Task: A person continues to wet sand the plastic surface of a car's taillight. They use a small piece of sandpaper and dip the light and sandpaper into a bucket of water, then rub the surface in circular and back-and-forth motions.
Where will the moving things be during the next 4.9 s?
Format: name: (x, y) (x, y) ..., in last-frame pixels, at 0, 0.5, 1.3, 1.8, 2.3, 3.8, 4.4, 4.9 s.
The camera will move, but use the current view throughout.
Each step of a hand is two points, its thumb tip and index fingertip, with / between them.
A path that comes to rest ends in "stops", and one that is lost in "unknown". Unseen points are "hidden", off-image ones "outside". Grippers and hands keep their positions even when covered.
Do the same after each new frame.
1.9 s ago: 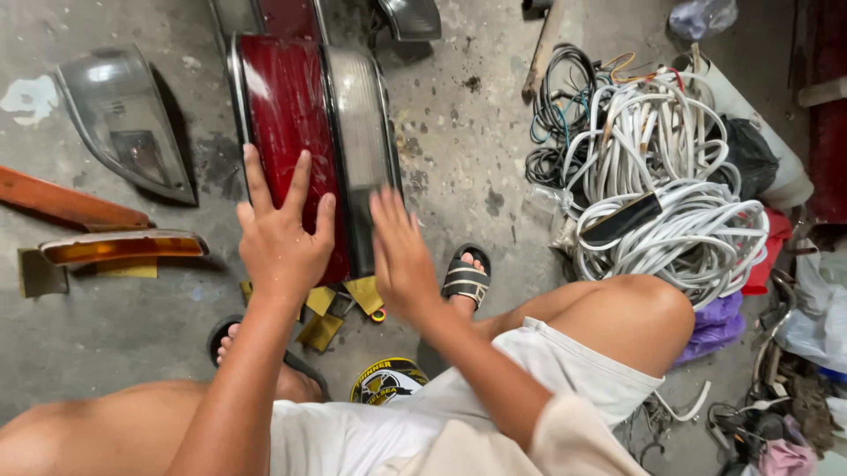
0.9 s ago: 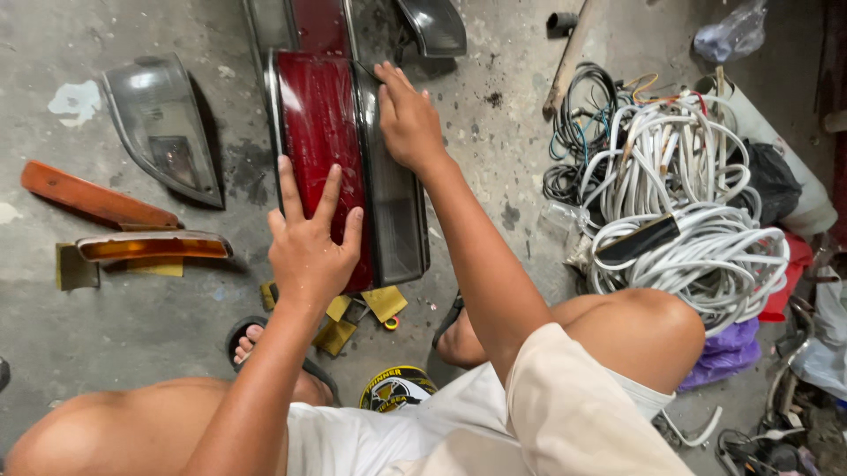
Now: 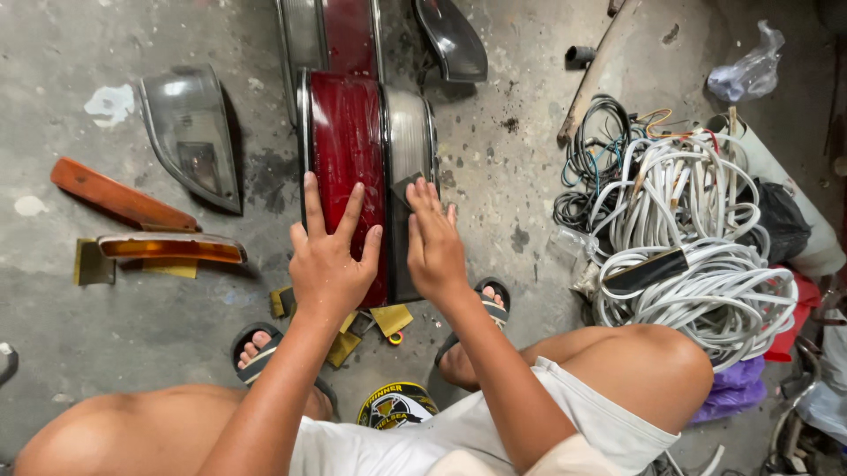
small dark sandpaper piece: (408, 192) (399, 255) (380, 112) (380, 145) (386, 235) (417, 305) (425, 300) (435, 306)
left hand: (375, 228)/(360, 184) (371, 225)/(360, 183) (361, 223)/(361, 183) (360, 223)/(359, 183) (357, 222)/(357, 183) (411, 307)/(404, 302) (379, 287)/(390, 279) (411, 295)/(409, 279)
right hand: (413, 219)/(407, 187) (404, 287)/(396, 250) (383, 134)/(378, 106) (388, 170)/(380, 140) (393, 265)/(384, 231) (411, 303)/(404, 289) (429, 295)/(421, 279) (427, 298)/(426, 283)

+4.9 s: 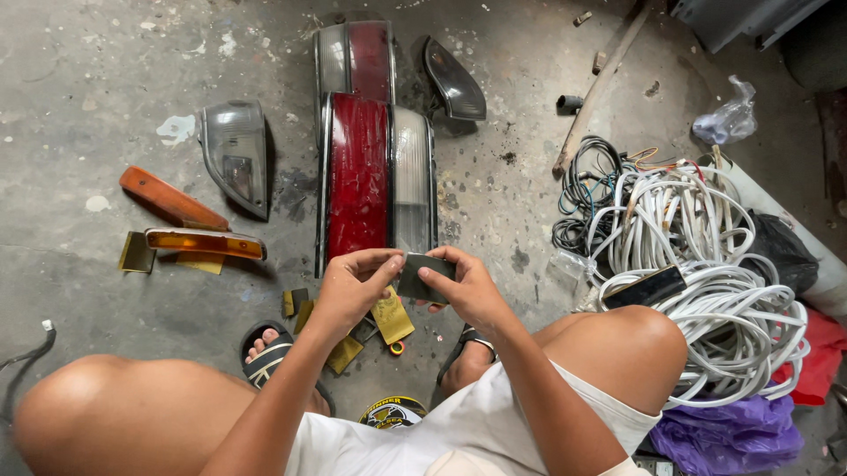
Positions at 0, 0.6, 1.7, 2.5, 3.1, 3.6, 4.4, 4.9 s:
red and clear car taillight: (376, 185) (376, 185) (376, 185) (329, 161) (109, 112) (161, 112) (251, 143) (270, 144)
small dark sandpaper piece: (425, 278) (418, 279) hidden (422, 201) (372, 230) (384, 243) (371, 144) (316, 23)
left hand: (402, 260)/(402, 252) (406, 263)/(405, 262) (359, 222)/(307, 185) (331, 203)/(271, 172) (262, 221)/(191, 195) (281, 206)/(218, 184) (314, 229)/(268, 192) (323, 237)/(283, 198)
right hand: (418, 270)/(419, 261) (408, 276)/(410, 266) (446, 247)/(439, 219) (422, 196)/(413, 187) (368, 226)/(374, 224) (375, 247)/(377, 247) (367, 137)/(368, 149) outside/(321, 5)

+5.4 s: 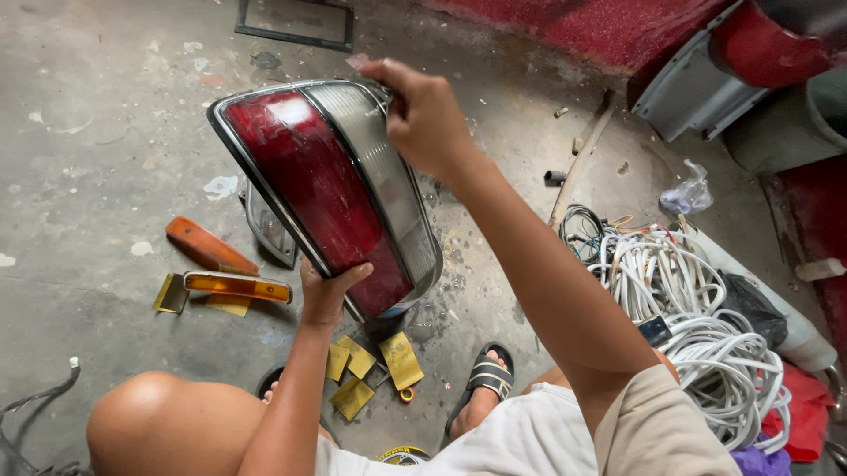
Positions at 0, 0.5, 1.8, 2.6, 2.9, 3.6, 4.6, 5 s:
red and clear car taillight: (331, 192) (338, 192) (391, 269) (389, 265) (392, 263) stops
small dark sandpaper piece: (394, 100) hidden (444, 316) (448, 313) (464, 295) (413, 255) hidden hidden
left hand: (370, 268)/(342, 235) (386, 267)/(356, 237) (388, 265)/(372, 270) (384, 261)/(342, 254) (396, 257)/(376, 227) (399, 249)/(385, 224) stops
right hand: (395, 111)/(358, 76) (421, 258)/(400, 228) (438, 288)/(431, 297) (432, 290)/(446, 308) (457, 286)/(459, 289) (423, 272)/(410, 246) (415, 246)/(405, 223) (419, 281)/(410, 255)

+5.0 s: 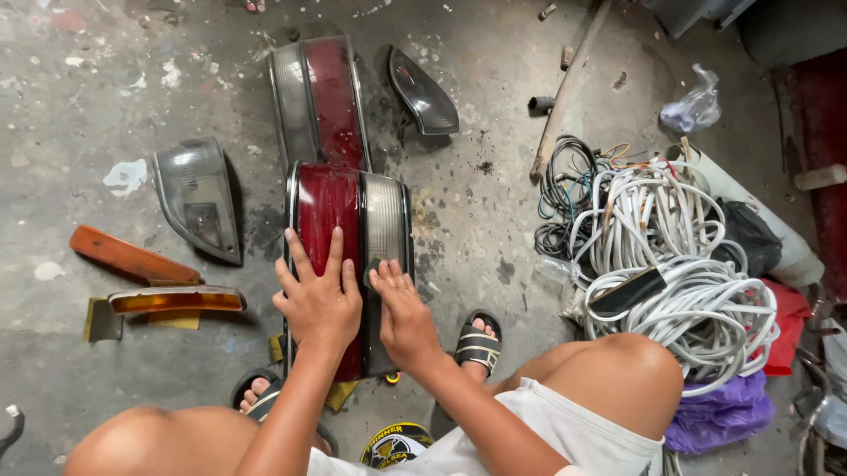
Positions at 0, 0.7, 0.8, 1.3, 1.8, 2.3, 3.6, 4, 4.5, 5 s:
small dark sandpaper piece: hidden (368, 180) (366, 174) (371, 175) (371, 206) (372, 252) (369, 183) (370, 218) (372, 263) (373, 310)
right hand: (384, 291)/(368, 263) (377, 199)/(366, 182) (370, 179)/(367, 181) (381, 192)/(372, 172) (382, 230)/(367, 208) (385, 275)/(368, 252) (381, 198)/(366, 180) (394, 245)/(376, 224) (393, 312)/(373, 291) (390, 329)/(370, 310)

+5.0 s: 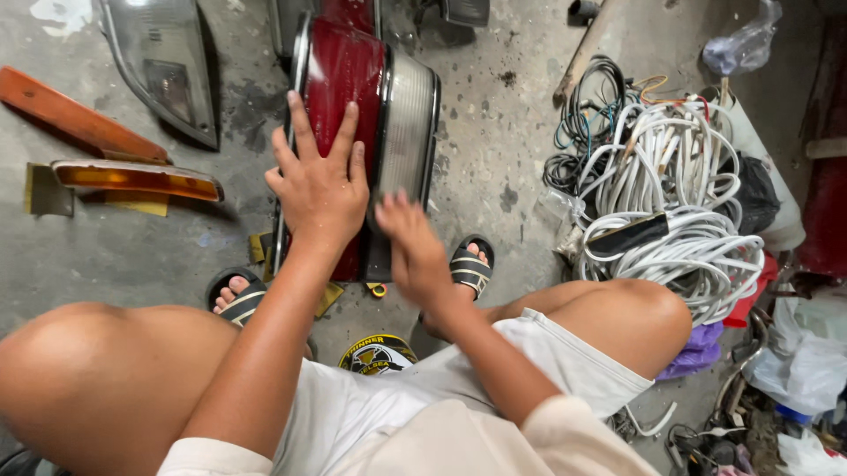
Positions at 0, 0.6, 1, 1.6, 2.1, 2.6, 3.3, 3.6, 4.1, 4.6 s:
small dark sandpaper piece: (377, 212) (384, 158) (376, 201) (386, 188) (395, 112) (410, 60) (409, 41) (415, 113) (424, 225) (432, 260)
left hand: (355, 144)/(353, 102) (360, 146)/(352, 101) (357, 144)/(352, 104) (363, 143)/(354, 104) (358, 137)/(353, 100) (361, 141)/(353, 106) (362, 135)/(352, 99) (371, 133)/(361, 90) (388, 173)/(387, 153) (432, 276)/(425, 261)
right hand: (394, 235)/(374, 210) (399, 192)/(383, 162) (392, 228)/(371, 205) (400, 215)/(382, 187) (406, 143)/(391, 110) (417, 75)/(411, 48) (418, 51)/(410, 36) (416, 239)/(398, 210) (443, 220)/(440, 205) (443, 242)/(453, 224)

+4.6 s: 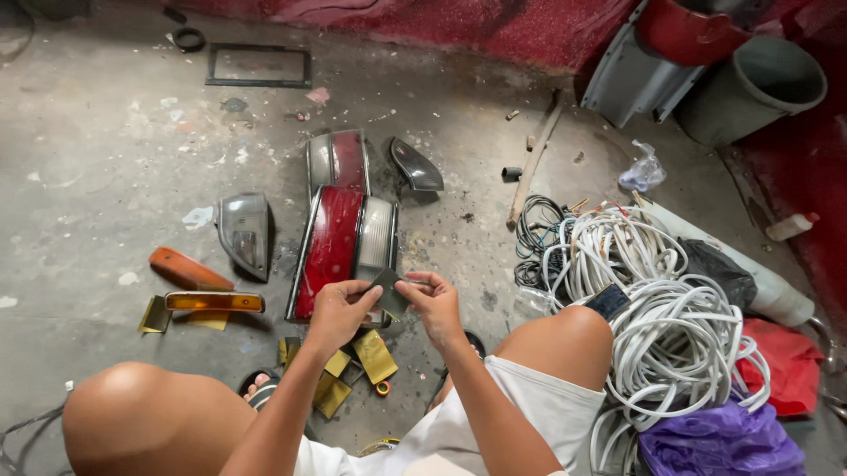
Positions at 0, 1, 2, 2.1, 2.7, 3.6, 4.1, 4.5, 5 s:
small dark sandpaper piece: (389, 292) (403, 282) (418, 294) (426, 302) (431, 324) (385, 274) (384, 243) (384, 193) (382, 239)
left hand: (381, 289)/(380, 287) (401, 288)/(402, 281) (415, 298)/(420, 291) (419, 304)/(437, 293) (403, 343)/(441, 327) (372, 284)/(368, 273) (344, 241)/(331, 223) stops
right hand: (398, 284)/(407, 277) (412, 287)/(412, 284) (453, 279)/(435, 284) (449, 287)/(430, 291) (451, 286)/(440, 295) (380, 266)/(394, 277) (368, 239)/(391, 249) (368, 192)/(387, 203) (364, 232)/(385, 246)

